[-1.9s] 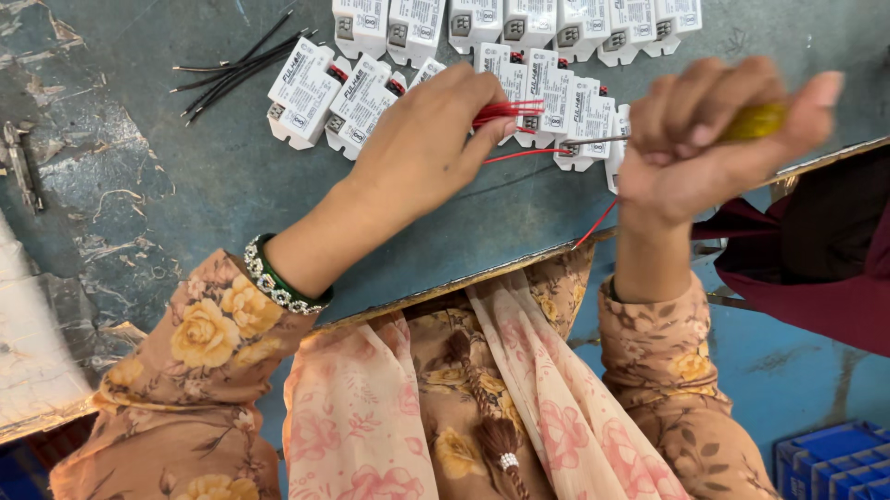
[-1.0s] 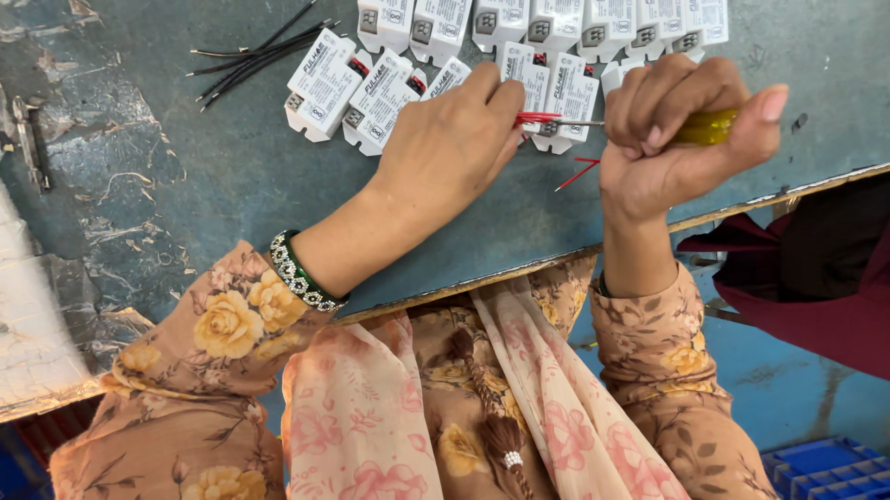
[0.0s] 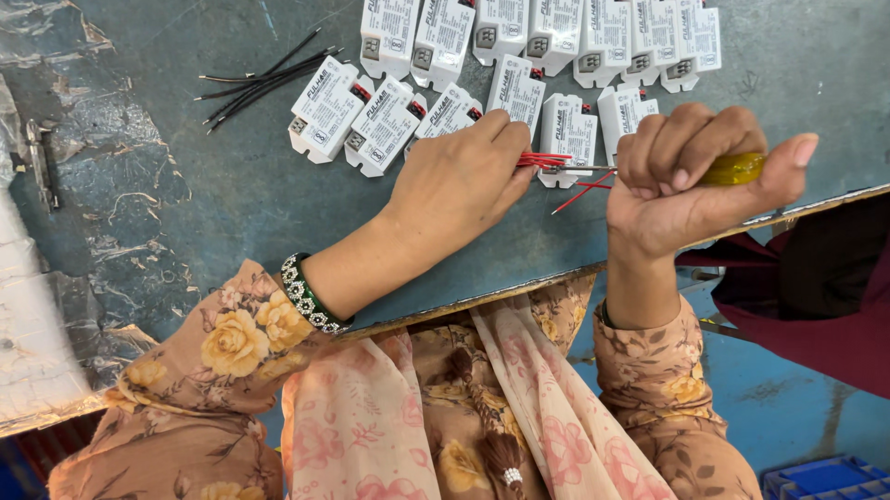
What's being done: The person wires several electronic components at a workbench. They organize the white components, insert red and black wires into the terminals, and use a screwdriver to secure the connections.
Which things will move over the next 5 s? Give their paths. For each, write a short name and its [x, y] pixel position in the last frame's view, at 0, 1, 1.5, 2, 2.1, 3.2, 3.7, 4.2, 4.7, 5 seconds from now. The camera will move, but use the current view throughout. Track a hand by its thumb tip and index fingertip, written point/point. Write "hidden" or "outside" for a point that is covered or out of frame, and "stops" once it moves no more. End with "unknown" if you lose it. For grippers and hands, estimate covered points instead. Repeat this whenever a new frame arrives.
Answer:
yellow-handled screwdriver: [665, 169] [667, 178] [656, 126] [659, 39] [629, 25] [685, 134] [669, 137] [661, 160] [693, 163] [681, 159]
small bunch of red wires: [535, 160] [540, 158] [451, 103] [478, 144] [482, 143] [532, 159] [524, 155] [531, 156] [538, 165] [536, 168]
white driver module: [515, 94] [515, 94] [515, 94] [515, 94] [515, 94] [558, 117] [552, 119] stops
white driver module: [567, 137] [567, 139] [578, 129] [576, 99] [578, 100] [593, 110] stops
left hand: [532, 176]/[511, 154] [541, 174]/[518, 159] [472, 117]/[447, 113] [475, 156]/[470, 143] [474, 155]/[464, 142] [536, 169]/[517, 154] [528, 162]/[508, 152] [529, 170]/[509, 152] [531, 179]/[512, 163] [532, 179]/[512, 166]
right hand: [818, 155]/[694, 190] [816, 160]/[696, 191] [815, 75]/[689, 131] [796, 6]/[676, 53] outside/[636, 31] [839, 102]/[713, 153] [838, 101]/[705, 155] [804, 146]/[689, 180] [864, 150]/[733, 189] [838, 127]/[713, 179]

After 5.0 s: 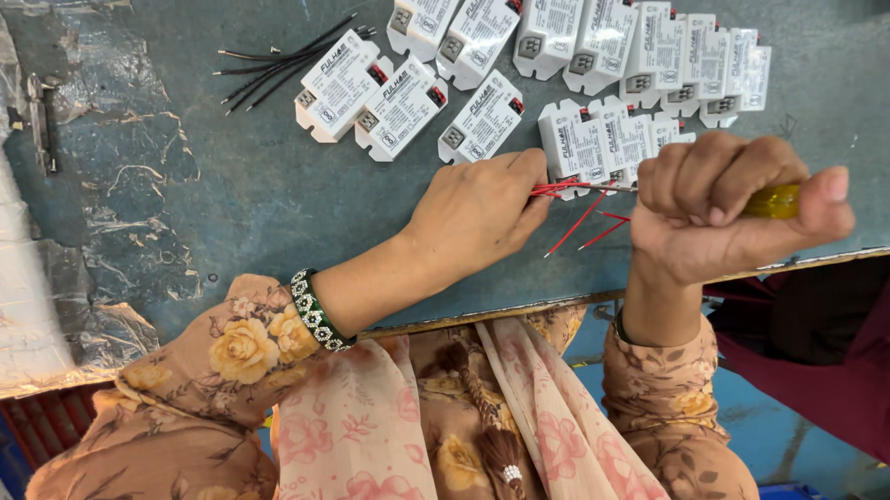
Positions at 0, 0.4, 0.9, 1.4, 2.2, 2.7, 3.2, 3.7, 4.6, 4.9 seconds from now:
yellow-handled screwdriver: [695, 196] [681, 199] [674, 200] [717, 160] [693, 125] [688, 142] [707, 184] [664, 215] [664, 214] [651, 221]
small bunch of red wires: [551, 189] [550, 185] [553, 188] [527, 168] [502, 125] [550, 174] [484, 151] [490, 184] [507, 177] [520, 182]
white driver module: [481, 118] [481, 118] [481, 118] [481, 118] [549, 130] [562, 157] [542, 167] [522, 168] stops
white driver module: [572, 144] [569, 146] [564, 141] [574, 134] [628, 153] [606, 137] stops
left hand: [545, 200]/[527, 185] [549, 196]/[530, 176] [548, 209]/[534, 180] [537, 183]/[516, 169] [510, 159]/[504, 122] [546, 197]/[522, 162] [499, 165]/[490, 152] [494, 194]/[488, 173] [504, 188]/[494, 164] [509, 193]/[503, 168]
right hand: [854, 183]/[725, 219] [825, 190]/[699, 225] [801, 189]/[686, 227] [867, 126]/[759, 178] [816, 63]/[712, 131] [799, 83]/[696, 151] [873, 175]/[754, 199] [765, 234]/[717, 238] [777, 237]/[711, 237] [777, 274]/[677, 239]

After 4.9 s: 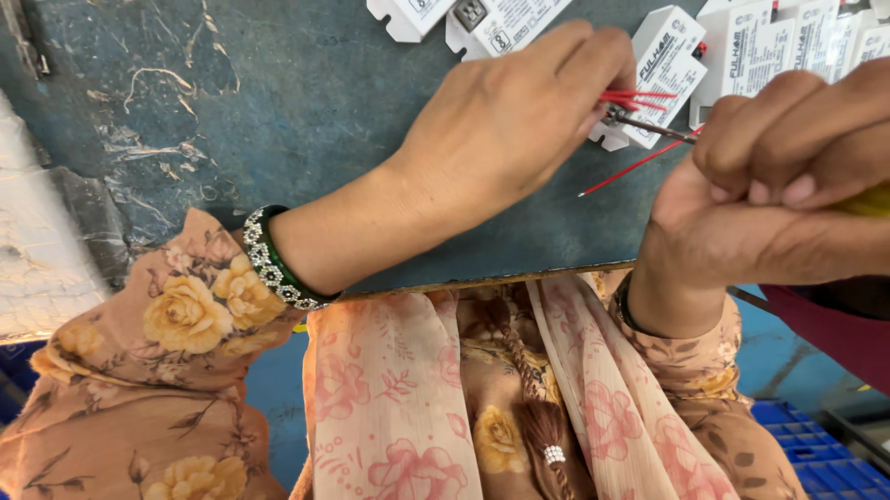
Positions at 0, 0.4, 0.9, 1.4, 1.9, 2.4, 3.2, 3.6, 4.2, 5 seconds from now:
yellow-handled screwdriver: [772, 164] [781, 168] [711, 81] [753, 83] [773, 175] [718, 171] [734, 177] [771, 207] [738, 205] [726, 210]
small bunch of red wires: [626, 100] [603, 94] outside outside [520, 40] [519, 73] [528, 109] [559, 139] [561, 155] [562, 158]
white driver module: [503, 18] [503, 18] outside [554, 0] [573, 114] [573, 114] [584, 124] [600, 122] stops
white driver module: [654, 78] [652, 83] [616, 62] [683, 51] stops
left hand: [603, 115]/[611, 78] [604, 102]/[598, 72] outside [543, 34]/outside [537, 59]/[519, 31] [520, 97]/[514, 68] [518, 129]/[515, 110] [552, 154]/[537, 134] [552, 167]/[528, 142] [552, 174]/[528, 144]
right hand: outside/[796, 188] outside/[838, 175] outside/[730, 97] outside/[774, 107] outside/[808, 203] outside/[748, 203] outside/[785, 167] outside/[828, 201] outside/[795, 222] outside/[761, 231]

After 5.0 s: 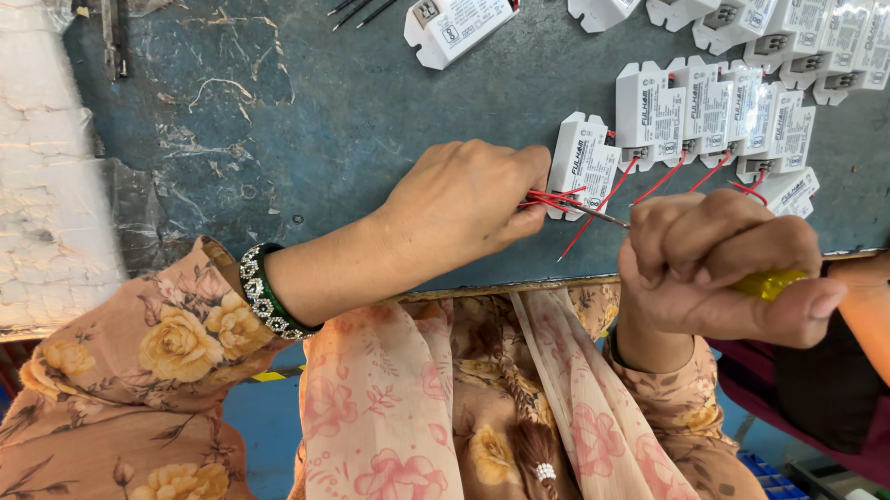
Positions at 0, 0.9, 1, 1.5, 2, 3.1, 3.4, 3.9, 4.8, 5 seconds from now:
yellow-handled screwdriver: [695, 250] [664, 230] [676, 254] [676, 231] [790, 253] [667, 180] [663, 179] [659, 182] [630, 200] [632, 200]
small bunch of red wires: [549, 199] [498, 158] [499, 121] outside [457, 37] [492, 113] [494, 123] [493, 132] [514, 155] [515, 154]
white driver module: [460, 21] [460, 21] [460, 21] outside [515, 67] [546, 122] [547, 124] [550, 119] [544, 113] [547, 112]
white driver module: [583, 167] [575, 166] [604, 154] stops
left hand: [541, 212]/[520, 185] [521, 174]/[514, 185] [516, 143]/[512, 154] [466, 15]/outside [481, 77]/[451, 31] [514, 136]/[492, 100] [512, 133]/[490, 108] [511, 146]/[494, 117] [511, 164]/[486, 137] [513, 165]/[490, 142]
right hand: [853, 291]/[726, 270] [787, 253]/[665, 249] [759, 275]/[650, 266] [727, 248]/[654, 239] outside/[833, 289] [830, 179]/[693, 202] [828, 176]/[694, 200] [832, 187]/[691, 206] [767, 217]/[654, 221] [766, 221]/[649, 226]

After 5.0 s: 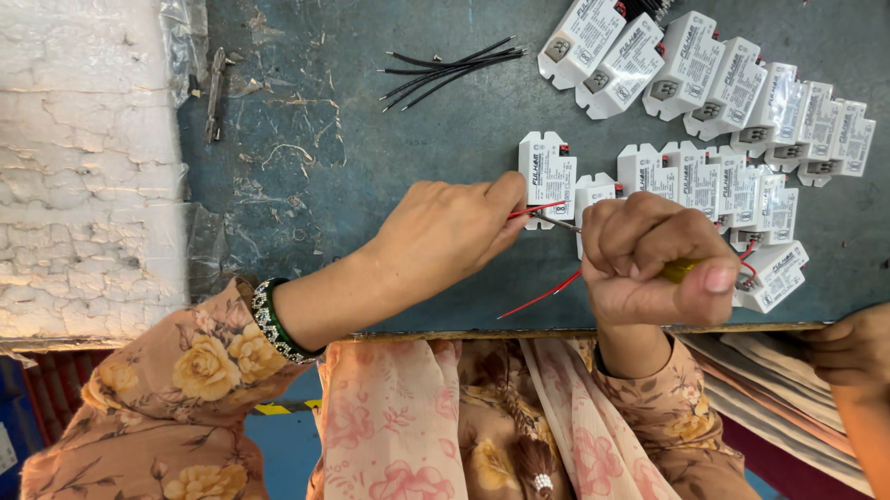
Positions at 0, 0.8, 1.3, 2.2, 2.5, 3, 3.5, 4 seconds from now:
yellow-handled screwdriver: [626, 249] [803, 336] [780, 276] [813, 255] [754, 239] [775, 240] [768, 238] [774, 232]
small bunch of red wires: [528, 211] [487, 102] [536, 121] [544, 155] [602, 247] [571, 114] [495, 32] [508, 6]
white driver module: [548, 178] [565, 165] stops
white driver module: [597, 206] [597, 206] [597, 206] [597, 206] [582, 209] [630, 179] stops
white driver module: [783, 214] [783, 214] [783, 214] [783, 214] [773, 188] [808, 199] stops
white driver module: [770, 276] [770, 276] [769, 243] [800, 214] [788, 198] [835, 199] stops
left hand: [524, 221]/[503, 202] [417, 84]/[419, 97] [490, 122]/[476, 87] [501, 171]/[479, 126] [556, 258]/[542, 213] [522, 133]/[511, 87] outside outside
right hand: [738, 264]/[646, 272] outside/[837, 356] [707, 252]/[769, 217] [729, 235]/[795, 188] [676, 233]/[717, 173] [706, 229]/[762, 183] [746, 217]/[756, 225] [753, 200]/[762, 230]

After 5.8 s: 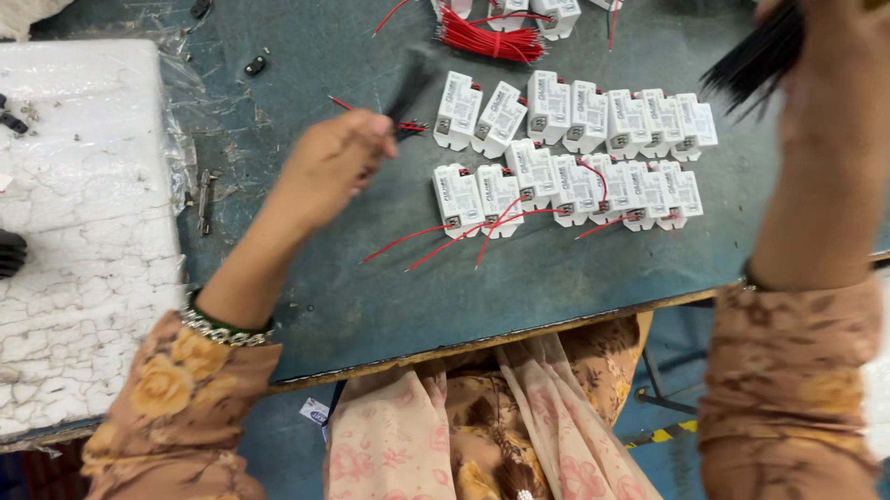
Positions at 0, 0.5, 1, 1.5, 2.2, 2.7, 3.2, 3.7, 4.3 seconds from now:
yellow-handled screwdriver: hidden hidden [820, 250] [738, 261] [713, 268] [682, 221] [675, 241] [642, 234] [645, 250]
white driver module: [458, 200] [458, 200] [458, 200] [458, 200] [458, 200] [472, 187] [458, 178] [455, 170] [458, 157]
white driver module: [499, 199] [499, 199] [499, 199] [499, 199] [499, 199] [499, 199] [490, 188] [483, 192] [479, 198]
banded bundle of black wires: [762, 53] [403, 49] stops
small bunch of black wires: [403, 94] [385, 99] [367, 150] stops
short black wire: hidden hidden hidden hidden [309, 102] [446, 216] [425, 213] [422, 215] [428, 197]
left hand: [384, 121]/[390, 158] [365, 119]/[357, 137] [370, 175]/[347, 155] [368, 174]/[363, 148] [322, 117]/[321, 114] [458, 236]/[453, 216] [437, 226]/[434, 209] [434, 231]/[428, 208] [433, 210]/[424, 193]

